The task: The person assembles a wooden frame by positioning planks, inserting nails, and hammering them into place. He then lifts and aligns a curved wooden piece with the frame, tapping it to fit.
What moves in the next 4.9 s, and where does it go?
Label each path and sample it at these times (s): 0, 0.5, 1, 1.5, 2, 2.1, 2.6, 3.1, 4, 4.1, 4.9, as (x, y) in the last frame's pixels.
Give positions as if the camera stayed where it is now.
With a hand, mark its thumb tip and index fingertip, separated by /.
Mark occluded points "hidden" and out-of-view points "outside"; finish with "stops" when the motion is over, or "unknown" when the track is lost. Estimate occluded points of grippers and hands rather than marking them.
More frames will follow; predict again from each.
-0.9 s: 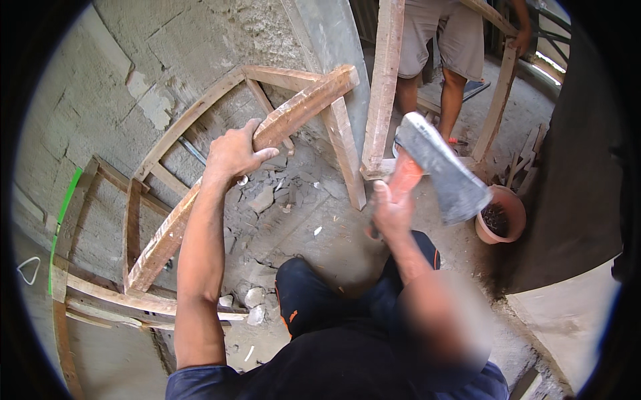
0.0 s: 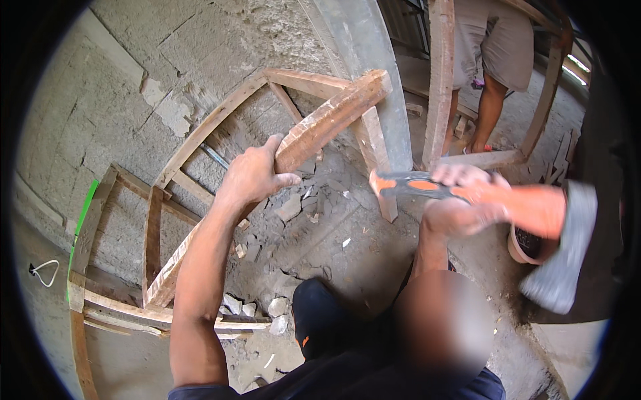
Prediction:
hatchet with orange handle: (516, 205) (399, 155) (367, 149) (520, 193) (417, 148) (470, 153) (389, 154) (487, 251) (511, 265) (512, 265) (498, 301)
left hand: (295, 183)/(279, 141) (296, 179)/(278, 139) (295, 179)/(277, 145) (294, 180)/(278, 142) (296, 177)/(276, 145) (295, 178)/(277, 144) (298, 173)/(277, 147) (311, 172)/(292, 148) (286, 159)/(265, 133) (252, 173)/(235, 151) (158, 230)/(159, 220)
right hand: (492, 206)/(475, 171) (396, 152)/(387, 160) (361, 150)/(354, 160) (503, 187)/(481, 156) (408, 147)/(394, 153) (452, 156)/(431, 151) (380, 154)/(375, 165) (492, 257)/(491, 251) (521, 269)/(522, 262) (523, 268)/(522, 261) (452, 198)/(452, 190)

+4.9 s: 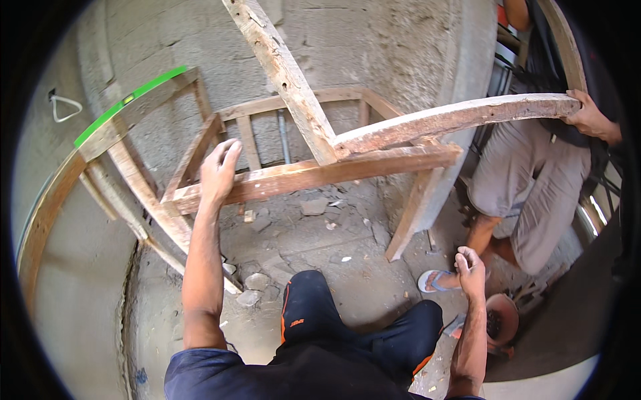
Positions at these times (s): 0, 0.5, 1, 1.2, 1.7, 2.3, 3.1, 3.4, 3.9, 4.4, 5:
rectangular wooden frame: (426, 70) (344, 32) (313, 48) (309, 66) (298, 92) (288, 116) (298, 133) (301, 136) (280, 136) (282, 142) (280, 145)
left hand: (238, 146)/(236, 139) (218, 93)/(220, 90) (203, 125)/(201, 117) (203, 142)/(205, 135) (203, 150)/(207, 151) (206, 153)/(208, 154) (215, 153)/(217, 158) (214, 154)/(214, 160) (218, 156)/(215, 161) (223, 152)/(217, 161) (220, 157)/(218, 165)
right hand: (458, 258)/(459, 253) (416, 260)/(414, 257) (395, 235)/(394, 227) (380, 229)/(380, 219) (382, 248)/(382, 241) (378, 242)/(377, 235) (365, 249)/(365, 245) (364, 257)/(364, 253) (370, 247)/(370, 242) (279, 166)/(281, 147) (255, 166)/(266, 157)

